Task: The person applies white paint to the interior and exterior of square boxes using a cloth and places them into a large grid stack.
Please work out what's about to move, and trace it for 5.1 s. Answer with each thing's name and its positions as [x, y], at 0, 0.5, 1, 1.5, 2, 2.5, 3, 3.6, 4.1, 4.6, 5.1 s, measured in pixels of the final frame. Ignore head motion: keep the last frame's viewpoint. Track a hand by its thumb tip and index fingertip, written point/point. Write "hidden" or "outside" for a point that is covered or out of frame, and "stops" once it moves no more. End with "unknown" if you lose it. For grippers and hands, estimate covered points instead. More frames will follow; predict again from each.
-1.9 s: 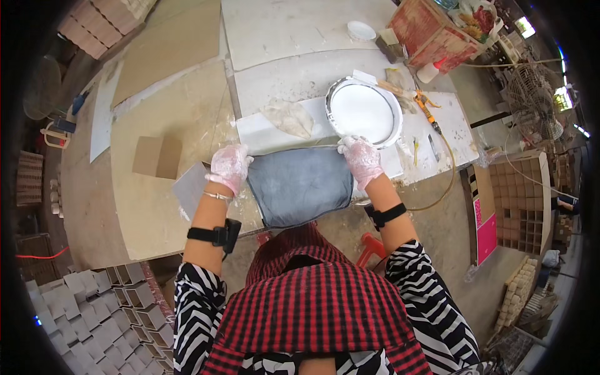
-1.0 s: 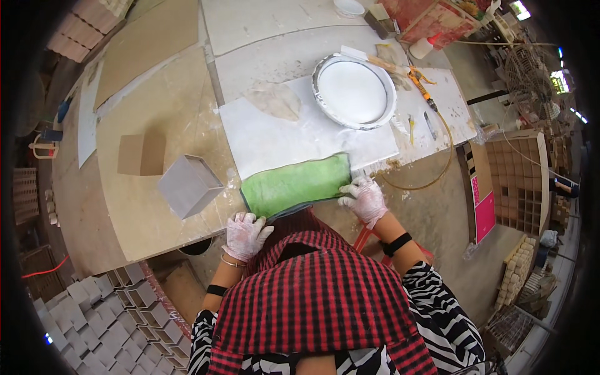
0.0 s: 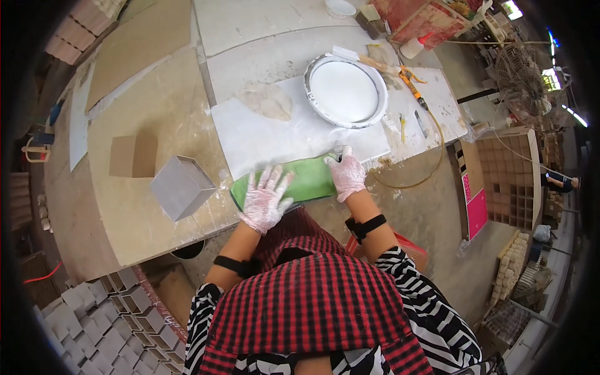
green and grey cloth: [295, 182] [280, 189] [284, 184] [294, 190] [294, 190] [293, 192] [281, 186] [292, 183] [295, 184] [298, 186] [295, 179]
left hand: [289, 199]/[289, 172] [247, 200]/[238, 181] [273, 187]/[272, 176] [299, 174]/[297, 158] [294, 172]/[295, 158] [299, 176]/[309, 165] [245, 193]/[234, 170] [265, 161]/[264, 153] [280, 171]/[277, 163] [286, 166]/[288, 155] [278, 203]/[289, 179]
right hand: [327, 161]/[338, 151] [314, 169]/[332, 157] [313, 192]/[331, 177] [317, 162]/[316, 156] [311, 160]/[312, 157] [313, 202]/[316, 200] [269, 223]/[266, 207] [283, 201]/[286, 205] [289, 201]/[290, 204] [302, 205]/[303, 209] [291, 198]/[300, 190]

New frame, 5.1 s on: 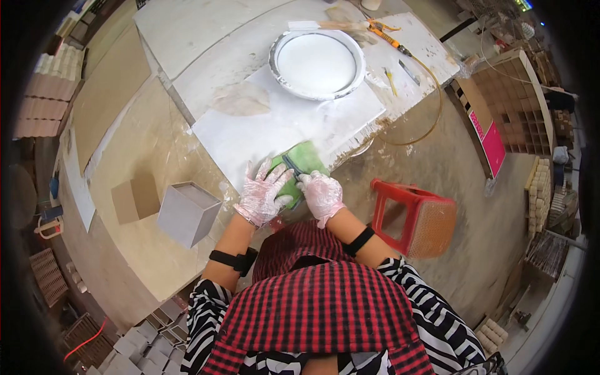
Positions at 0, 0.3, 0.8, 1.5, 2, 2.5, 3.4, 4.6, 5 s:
green and grey cloth: [296, 169] [299, 171] [303, 168] [306, 164] [307, 176] [273, 177] [168, 194] [209, 243] [167, 163]
white painted square box: [189, 214] [189, 214] [189, 214] [189, 214] [189, 214] [189, 214] [189, 214] [204, 195] [183, 213]
left hand: [286, 198]/[290, 170] [260, 189]/[273, 171] [274, 170]/[287, 168] [294, 137]/[289, 115] [292, 167]/[293, 158] [261, 169]/[251, 157] [218, 229]/[199, 215] [238, 219]/[236, 211] [200, 229]/[204, 214]
right hand: [298, 189]/[304, 177] [292, 210]/[293, 179] [303, 194]/[305, 179] [319, 165]/[328, 152] [315, 178]/[311, 172] [273, 174]/[258, 159] [174, 198]/[159, 182] [203, 229]/[196, 232] [151, 162]/[164, 162]

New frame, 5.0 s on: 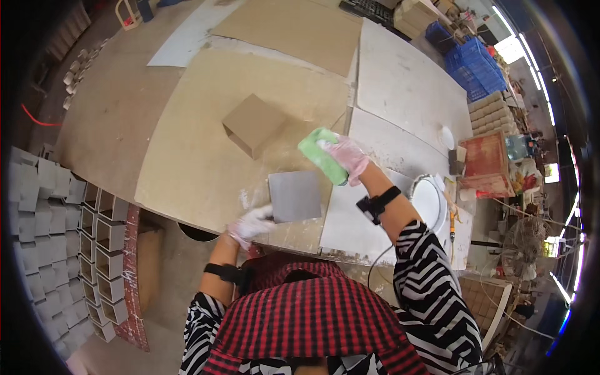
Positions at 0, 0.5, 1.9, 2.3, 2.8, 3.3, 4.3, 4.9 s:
green and grey cloth: [322, 156] [347, 174] [265, 259] [265, 250] [269, 254] [291, 188] [268, 270] [229, 311]
white painted square box: [294, 196] [294, 201] [282, 220] [274, 215] [261, 227] [259, 224] [253, 271] [251, 302]
left hand: [274, 214]/[285, 207] [279, 185]/[294, 181] [269, 199]/[293, 202] [265, 198]/[288, 200] [254, 204]/[278, 199] [244, 221]/[257, 202] [238, 250]/[258, 236] [234, 281]/[245, 267]
right hand: [316, 139]/[316, 149] [352, 160]/[347, 162] [276, 253]/[272, 232] [267, 257]/[270, 237] [268, 251]/[277, 231] [299, 165]/[276, 174] [267, 272]/[269, 253] [228, 301]/[229, 283]

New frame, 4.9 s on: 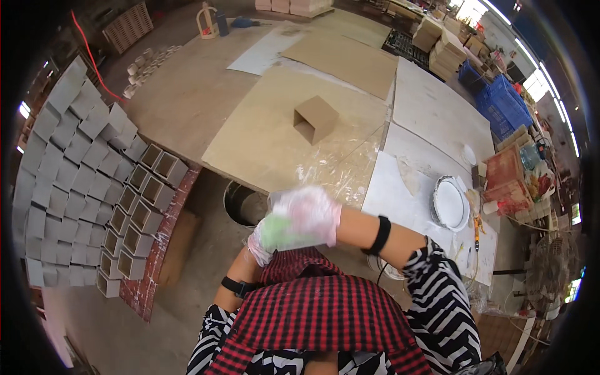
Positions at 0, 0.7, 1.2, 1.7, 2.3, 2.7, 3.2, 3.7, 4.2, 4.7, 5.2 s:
green and grey cloth: [275, 230] [244, 196] [175, 209] [129, 187] [109, 209] [112, 223] [116, 202] [157, 197] [183, 211] [186, 234] [214, 234]
white painted square box: [298, 223] [226, 222] [153, 240] [144, 245] [148, 235] [155, 235] [140, 240] [133, 260] [123, 303] [127, 287] [123, 284]
left hand: [284, 213]/[296, 205] [208, 226]/[222, 218] [145, 245]/[151, 238] [130, 240]/[138, 230] [135, 226]/[145, 215] [133, 232]/[147, 221] [124, 237]/[137, 228] [118, 281]/[125, 263] [114, 294]/[123, 290] [119, 273]/[132, 277] [118, 261]/[119, 262]
right hand: [279, 214]/[284, 202] [240, 174]/[236, 188] [168, 194]/[168, 197] [127, 194]/[126, 191] [112, 215]/[112, 210] [114, 217]/[112, 213] [120, 203]/[113, 201] [148, 184]/[150, 191] [176, 199]/[178, 204] [181, 220]/[183, 222] [214, 221]/[216, 222]

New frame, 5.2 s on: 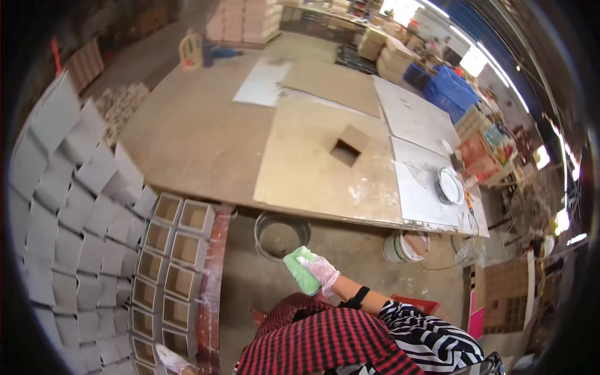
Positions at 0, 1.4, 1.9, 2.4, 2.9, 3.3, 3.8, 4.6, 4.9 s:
green and grey cloth: [302, 269] [422, 233] [435, 224] [438, 227] [437, 207] [418, 211] [428, 206] [446, 199] [453, 200]
brown square box: [350, 146] [365, 147] [407, 198] [386, 205] [394, 214] [406, 218] [405, 216] [405, 213] [416, 202]
left hand: [160, 341]/[159, 342] [354, 142]/[356, 148] [396, 185]/[399, 190] [382, 189]/[383, 196] [390, 192]/[386, 201] [396, 194]/[389, 206] [399, 196]/[390, 205] [393, 192]/[394, 199] [408, 186]/[406, 189]
right hand: [300, 257]/[297, 257] [429, 225]/[421, 225] [440, 217]/[433, 217] [442, 218]/[435, 218] [439, 202]/[438, 202] [421, 211]/[419, 211] [430, 205]/[428, 205] [445, 196]/[446, 197] [452, 194]/[451, 196]

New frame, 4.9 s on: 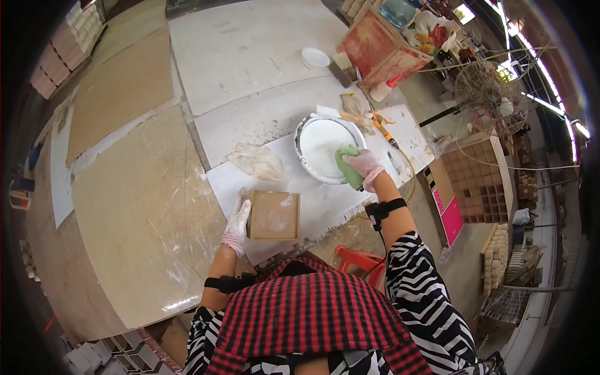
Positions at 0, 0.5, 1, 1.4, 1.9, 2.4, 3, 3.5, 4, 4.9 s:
green and grey cloth: [348, 165] [271, 208] [272, 236] [282, 229] [267, 236] [263, 242] [263, 185] [307, 192] [309, 199] [265, 245]
brown square box: [275, 215] [274, 214] [277, 210] [278, 207] [281, 203] [282, 205] [280, 210] [280, 209] stops
right hand: [343, 158]/[345, 154] [276, 221]/[271, 211] [280, 237]/[276, 230] [275, 232]/[278, 226] [274, 235]/[261, 224] [273, 238]/[258, 230] [272, 185]/[262, 174] [302, 195]/[302, 187] [308, 201]/[309, 192] [277, 246]/[265, 236]

